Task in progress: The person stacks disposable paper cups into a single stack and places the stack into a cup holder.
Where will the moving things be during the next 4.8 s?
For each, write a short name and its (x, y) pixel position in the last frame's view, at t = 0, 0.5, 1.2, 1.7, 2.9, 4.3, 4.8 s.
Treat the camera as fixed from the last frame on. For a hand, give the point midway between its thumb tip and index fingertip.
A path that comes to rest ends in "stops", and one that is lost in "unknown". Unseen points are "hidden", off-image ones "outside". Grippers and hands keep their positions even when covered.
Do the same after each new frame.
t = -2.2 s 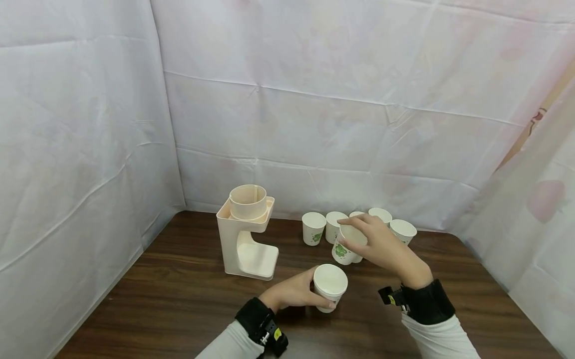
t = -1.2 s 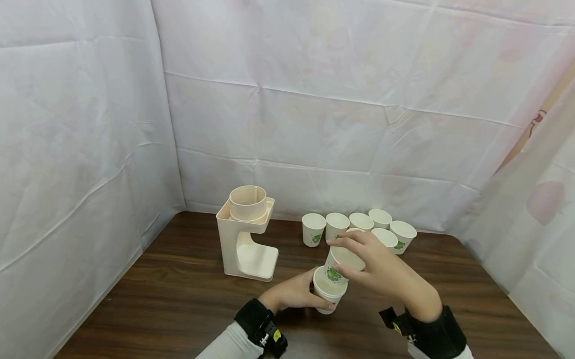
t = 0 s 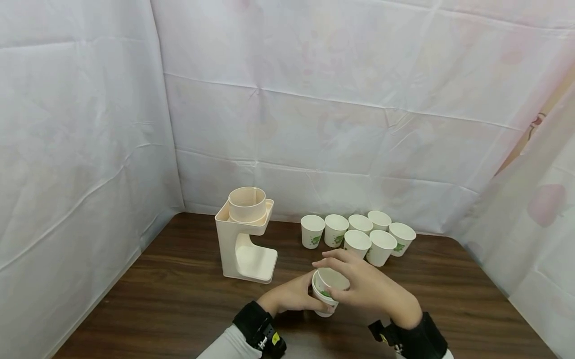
right hand: (321, 281) (313, 289) (318, 279) (329, 268) (344, 248) (344, 241) (343, 245)

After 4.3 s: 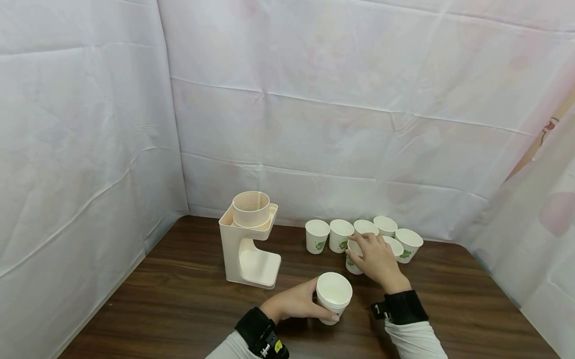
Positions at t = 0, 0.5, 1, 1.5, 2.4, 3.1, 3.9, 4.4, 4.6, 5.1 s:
white paper cup with green logo: (357, 256) (356, 261) (355, 265) (356, 265) (357, 260) (360, 258) (349, 272) (342, 282) (340, 284) (334, 290)
right hand: (349, 246) (348, 251) (346, 255) (346, 254) (349, 247) (351, 247) (338, 267) (329, 278) (328, 280) (321, 289)

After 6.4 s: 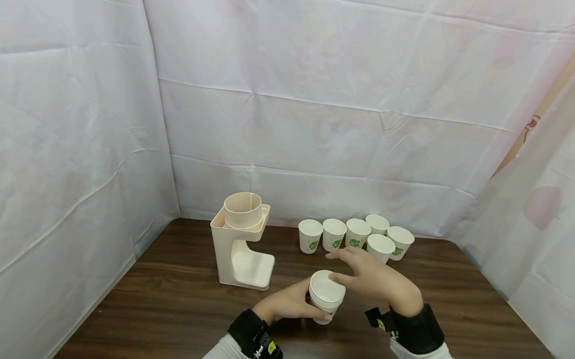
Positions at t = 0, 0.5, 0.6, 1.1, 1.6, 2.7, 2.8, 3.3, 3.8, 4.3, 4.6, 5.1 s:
white paper cup with green logo: (379, 249) (379, 249) (379, 249) (379, 249) (375, 252) (372, 255) (372, 255) (372, 260) (369, 258) (366, 254) (364, 252) (363, 249)
right hand: (327, 270) (350, 254) (354, 252) (369, 245) (370, 240) (367, 244) (367, 246) (365, 249) (361, 248) (360, 243) stops

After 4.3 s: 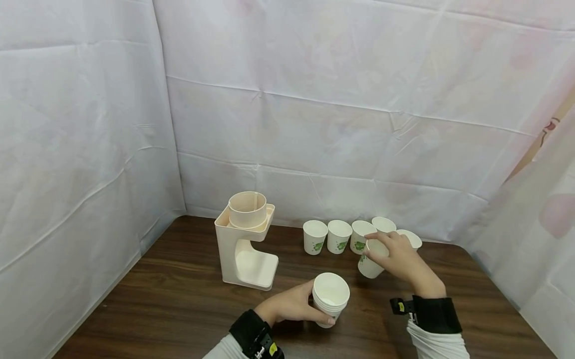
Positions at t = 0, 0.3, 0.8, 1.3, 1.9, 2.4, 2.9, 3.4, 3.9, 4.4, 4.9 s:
stack of white paper cups: (330, 302) (330, 302) (330, 302) (330, 303) (329, 303) (329, 305) (328, 308) (327, 311) stops
white paper cup with green logo: (373, 259) (372, 257) (372, 255) (369, 260) (360, 266) (343, 273) (336, 284) (331, 289) (326, 296) stops
right hand: (366, 246) (366, 244) (363, 243) (360, 247) (350, 255) (333, 268) (327, 278) (326, 286) (315, 297) stops

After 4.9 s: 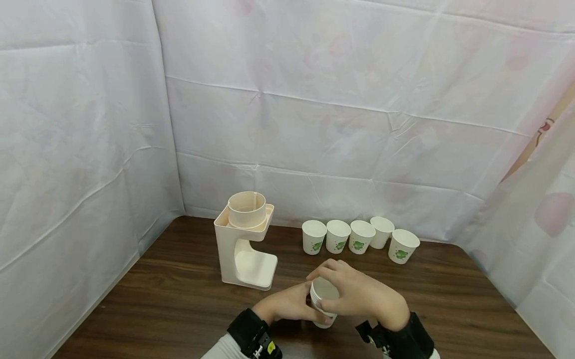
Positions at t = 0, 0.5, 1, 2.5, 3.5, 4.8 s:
right hand: (311, 296) (318, 292) (334, 277) (331, 253) (312, 240) (302, 230)

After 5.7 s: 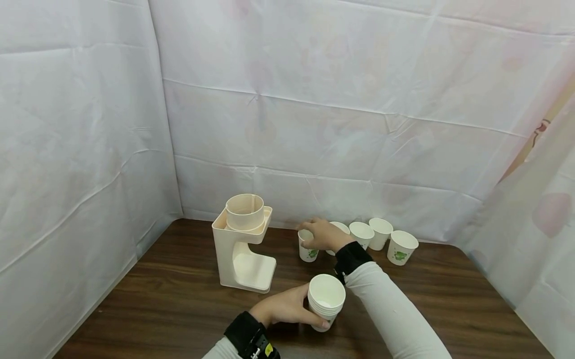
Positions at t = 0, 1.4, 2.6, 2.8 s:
white paper cup with green logo: (308, 245) (322, 258) (344, 258) (348, 258)
right hand: (297, 239) (312, 249) (335, 250) (339, 249)

